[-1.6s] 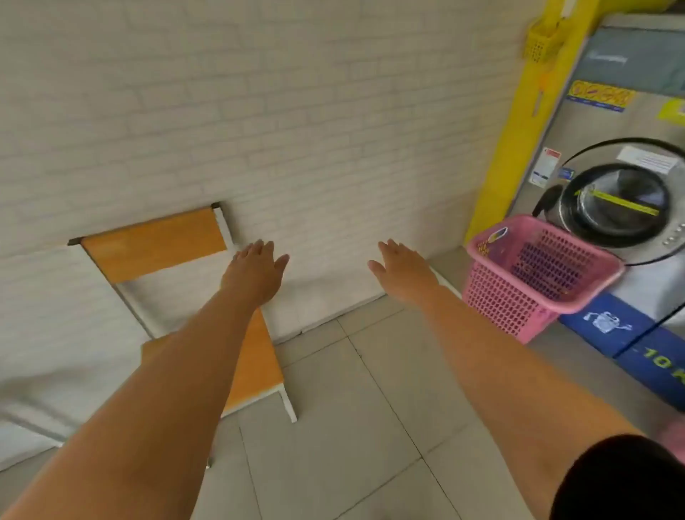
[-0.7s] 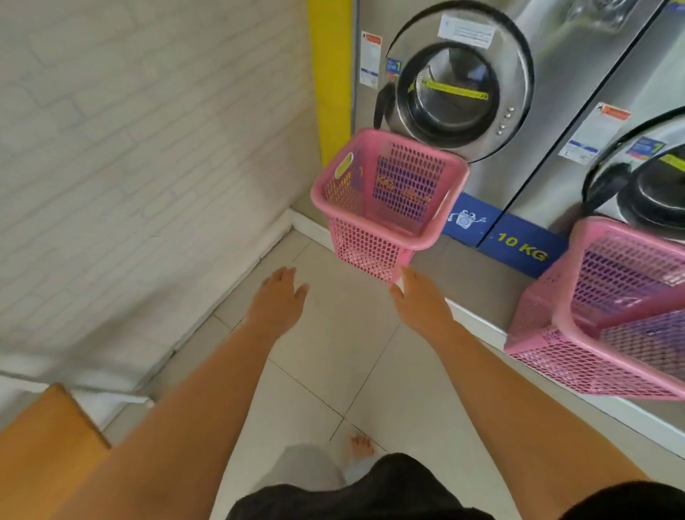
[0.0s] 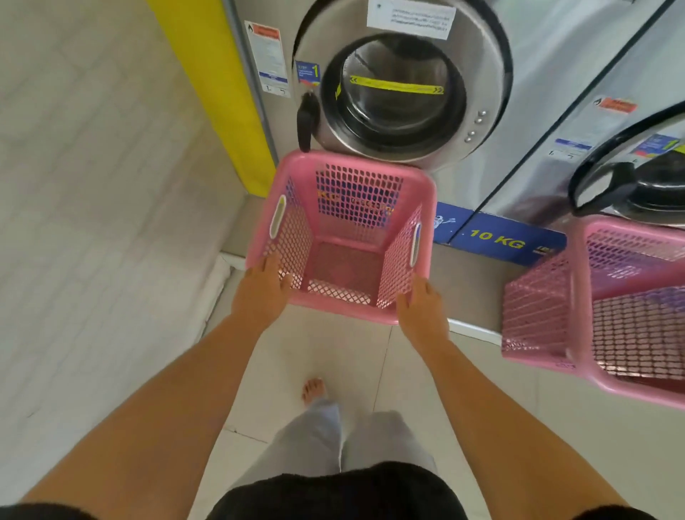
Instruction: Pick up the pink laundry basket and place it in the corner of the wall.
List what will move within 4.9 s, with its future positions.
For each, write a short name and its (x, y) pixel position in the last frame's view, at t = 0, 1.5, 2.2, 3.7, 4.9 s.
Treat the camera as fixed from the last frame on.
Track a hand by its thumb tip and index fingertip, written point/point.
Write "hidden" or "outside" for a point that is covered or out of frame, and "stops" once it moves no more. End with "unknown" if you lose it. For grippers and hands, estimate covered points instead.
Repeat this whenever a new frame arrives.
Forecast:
pink square laundry basket: (345, 236) (341, 276) (279, 325) (205, 463) (169, 459)
left hand: (287, 276)/(274, 255) (262, 233)/(261, 208) (151, 369)/(136, 341) outside outside
right hand: (402, 294)/(413, 278) (418, 242)/(421, 216) (328, 264)/(317, 235) (153, 438)/(128, 429) (177, 466)/(165, 437)

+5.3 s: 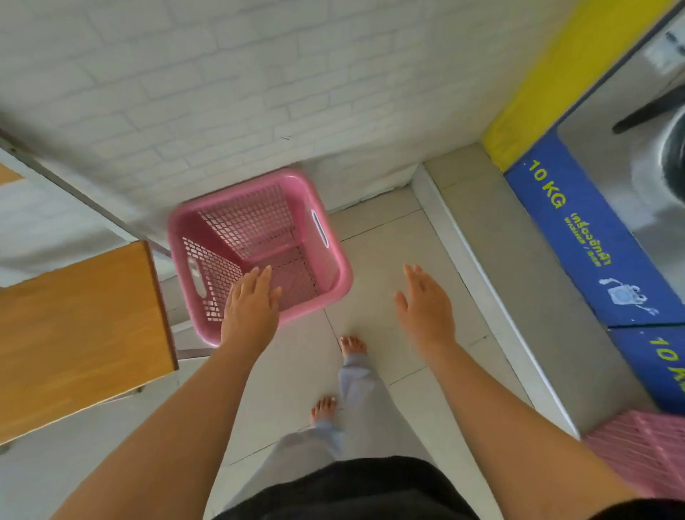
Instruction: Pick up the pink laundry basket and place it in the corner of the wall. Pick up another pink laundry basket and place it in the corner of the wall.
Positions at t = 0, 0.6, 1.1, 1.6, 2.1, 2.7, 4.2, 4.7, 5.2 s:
pink square laundry basket: (642, 450) (642, 450) (642, 450) (642, 450) outside outside (427, 459) (266, 344) (263, 246)
left hand: (276, 287)/(266, 268) (482, 396)/(473, 362) outside outside outside outside outside outside (89, 320)/(76, 287)
right hand: (399, 295)/(409, 269) (614, 502)/(629, 481) outside outside outside outside outside outside/(656, 504) (382, 217)/(384, 166)

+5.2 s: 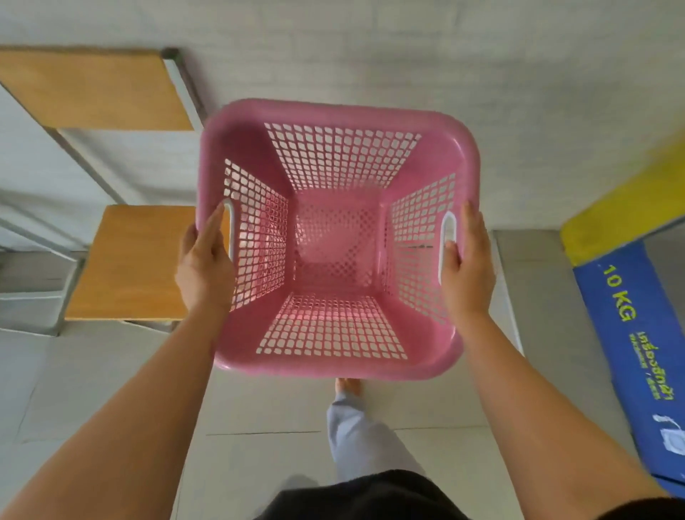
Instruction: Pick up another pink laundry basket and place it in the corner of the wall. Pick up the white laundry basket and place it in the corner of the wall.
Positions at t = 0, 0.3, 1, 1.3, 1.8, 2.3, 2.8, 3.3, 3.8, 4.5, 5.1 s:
pink square laundry basket: (338, 240) (332, 220) (327, 245) (326, 252) stops
left hand: (218, 232)/(219, 207) (239, 203)/(244, 185) (255, 237)/(261, 219) (275, 260)/(267, 239) (283, 255)/(272, 240) (315, 298)/(311, 275) (427, 427)/(431, 390) outside outside outside outside
right hand: (458, 241)/(475, 199) (418, 210)/(426, 179) (392, 234)/(396, 208) (381, 264)/(389, 241) (382, 259)/(396, 239) (413, 340)/(434, 319) outside outside outside unknown

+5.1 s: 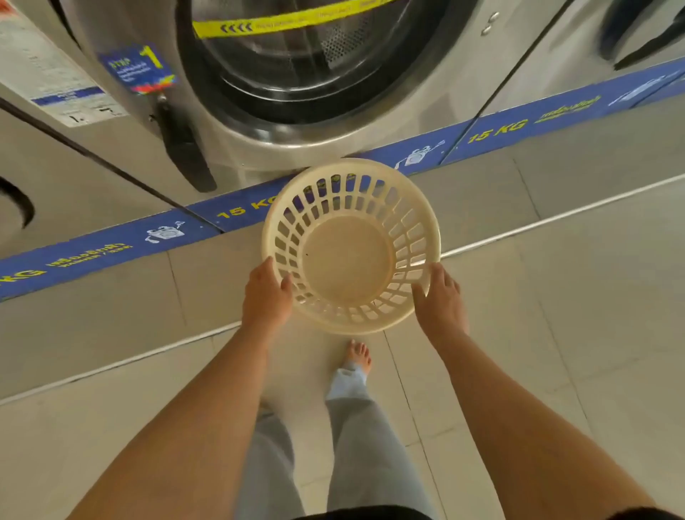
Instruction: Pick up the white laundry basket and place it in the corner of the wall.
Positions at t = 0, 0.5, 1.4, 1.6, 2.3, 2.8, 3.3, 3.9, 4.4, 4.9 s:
round white laundry basket: (351, 247) (347, 252) (297, 318) (239, 359) outside outside outside outside outside outside
left hand: (286, 274)/(273, 263) (278, 253)/(271, 235) (172, 364)/(166, 328) (70, 455)/(57, 417) outside outside outside outside outside outside
right hand: (417, 283)/(430, 264) (420, 232)/(424, 207) (375, 300)/(356, 269) (314, 354)/(288, 315) outside outside outside outside outside outside

